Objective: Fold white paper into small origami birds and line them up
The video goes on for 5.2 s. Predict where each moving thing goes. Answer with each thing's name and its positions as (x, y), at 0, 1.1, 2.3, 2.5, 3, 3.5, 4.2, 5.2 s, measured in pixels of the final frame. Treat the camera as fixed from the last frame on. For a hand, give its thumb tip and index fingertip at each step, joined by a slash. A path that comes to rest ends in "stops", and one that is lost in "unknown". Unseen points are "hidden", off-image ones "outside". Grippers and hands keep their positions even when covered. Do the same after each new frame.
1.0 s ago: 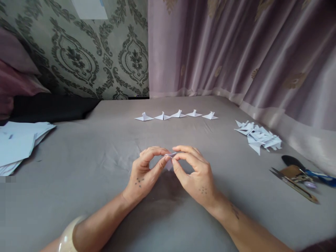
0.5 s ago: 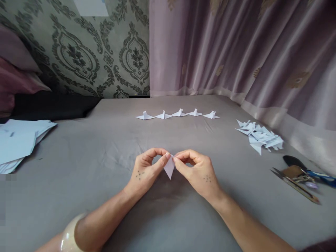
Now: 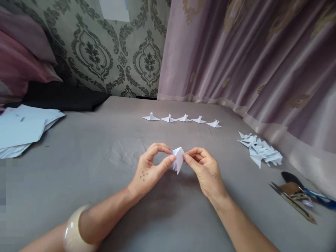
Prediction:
white folded origami paper: (178, 159) (180, 163) (178, 153) (177, 152) (173, 148) (172, 149) (175, 152) (177, 156)
left hand: (173, 155)/(171, 155) (178, 159)/(172, 158) (180, 159)/(178, 159) (178, 157)/(176, 156) (174, 153)/(175, 153) (171, 154)/(173, 154) (173, 155)/(173, 157) (177, 157)/(174, 160)
right hand: (185, 154)/(191, 155) (186, 157)/(190, 154) (185, 161)/(181, 161) (185, 160)/(180, 161) (178, 156)/(173, 153) (175, 154)/(173, 156) (177, 155)/(175, 157) (179, 155)/(181, 150)

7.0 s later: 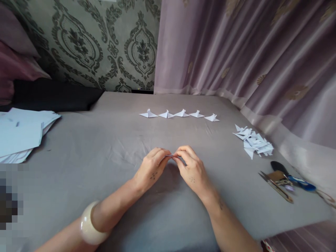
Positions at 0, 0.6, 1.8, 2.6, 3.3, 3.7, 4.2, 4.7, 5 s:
white folded origami paper: (172, 156) (174, 160) (169, 162) (173, 152) (172, 152) (171, 153) (167, 152) (165, 154) (166, 155)
left hand: (169, 157)/(172, 157) (176, 157)/(176, 161) (175, 157)/(176, 163) (174, 155)/(174, 155) (174, 156)/(172, 158) (172, 151)/(171, 160) (169, 152)/(167, 160) (156, 147)/(161, 147) (164, 159)/(165, 155)
right hand: (177, 157)/(173, 158) (182, 149)/(181, 147) (175, 161)/(171, 157) (176, 155)/(172, 154) (178, 151)/(174, 156) (173, 153)/(172, 155) (169, 153)/(170, 155) (174, 153)/(168, 155) (176, 157)/(168, 154)

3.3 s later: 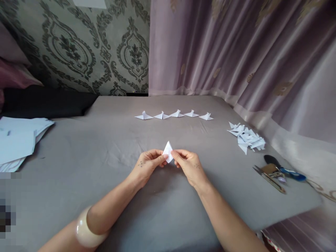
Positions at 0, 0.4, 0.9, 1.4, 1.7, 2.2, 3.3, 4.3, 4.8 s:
white folded origami paper: (168, 152) (167, 153) (163, 152) stops
left hand: (169, 155)/(168, 158) (167, 151)/(167, 159) (165, 152)/(163, 160) (152, 148)/(157, 148) (161, 159)/(162, 155) (162, 157)/(162, 155) (158, 152)/(159, 155) (158, 150)/(158, 154) (158, 152)/(161, 153)
right hand: (173, 150)/(170, 155) (169, 153)/(168, 155) (165, 153)/(166, 155) (170, 152)/(164, 155) (172, 156)/(164, 154) (169, 157)/(165, 153) (167, 153)/(165, 154) stops

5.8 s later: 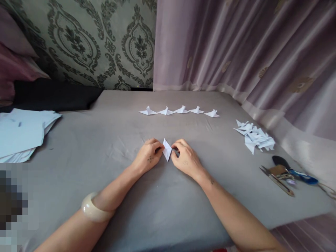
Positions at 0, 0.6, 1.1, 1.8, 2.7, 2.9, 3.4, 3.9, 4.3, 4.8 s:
white folded origami paper: (167, 150) (164, 143) (168, 151) stops
left hand: (162, 149)/(165, 150) (163, 142)/(165, 146) (167, 147)/(167, 151) (163, 159)/(167, 153) (165, 152)/(164, 156) (165, 153)/(164, 156) (164, 151)/(163, 156) (165, 151)/(162, 156) (165, 157)/(169, 156) (161, 162)/(165, 162)
right hand: (175, 152)/(171, 149) (175, 147)/(175, 140) (171, 147)/(169, 149) (177, 153)/(169, 151) (175, 151)/(171, 153) (175, 151)/(172, 154) (175, 148)/(173, 153) (174, 149)/(173, 153) (173, 153)/(167, 151) (179, 158)/(170, 152)

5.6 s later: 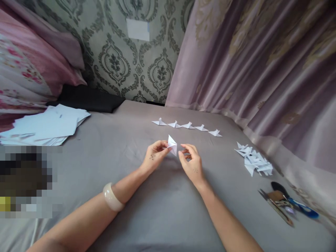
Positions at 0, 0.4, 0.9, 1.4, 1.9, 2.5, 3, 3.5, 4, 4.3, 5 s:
white folded origami paper: (173, 145) (172, 143) (176, 150) (176, 151) (175, 152) (174, 151) (175, 152) (174, 148) stops
left hand: (173, 149)/(169, 149) (172, 150)/(170, 149) (175, 153)/(174, 141) (173, 151)/(172, 138) (175, 153)/(174, 151) (176, 152)/(172, 153) (176, 153)/(172, 153) (175, 150)/(176, 148) (176, 151)/(179, 149) (178, 152)/(179, 148) (175, 149)/(176, 153)
right hand: (180, 152)/(180, 146) (176, 147)/(175, 145) (180, 150)/(177, 150) (181, 150)/(178, 151) (178, 151)/(177, 152) (175, 155)/(173, 152) (176, 153)/(174, 151) (178, 151)/(178, 153) (179, 150)/(177, 151) (179, 151)/(177, 151) (176, 152)/(178, 157)

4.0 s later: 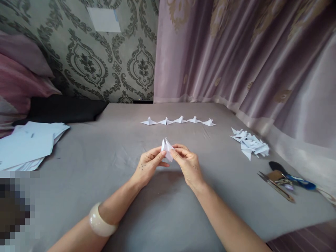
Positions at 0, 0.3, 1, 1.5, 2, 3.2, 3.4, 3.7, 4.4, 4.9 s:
left hand: (167, 152)/(170, 149) (169, 153)/(171, 147) (166, 151)/(168, 154) (166, 152)/(171, 154) (167, 151)/(169, 156) (165, 151)/(165, 156) (163, 148)/(163, 153) (165, 150)/(166, 157) (168, 152)/(170, 155) (167, 154)/(167, 154)
right hand: (170, 151)/(169, 152) (171, 151)/(169, 151) (168, 154)/(170, 158) (169, 153)/(169, 156) (167, 155)/(170, 155) (163, 160)/(165, 171) (164, 159)/(164, 156) (169, 153)/(167, 155) (169, 155)/(170, 160) (168, 154)/(169, 158)

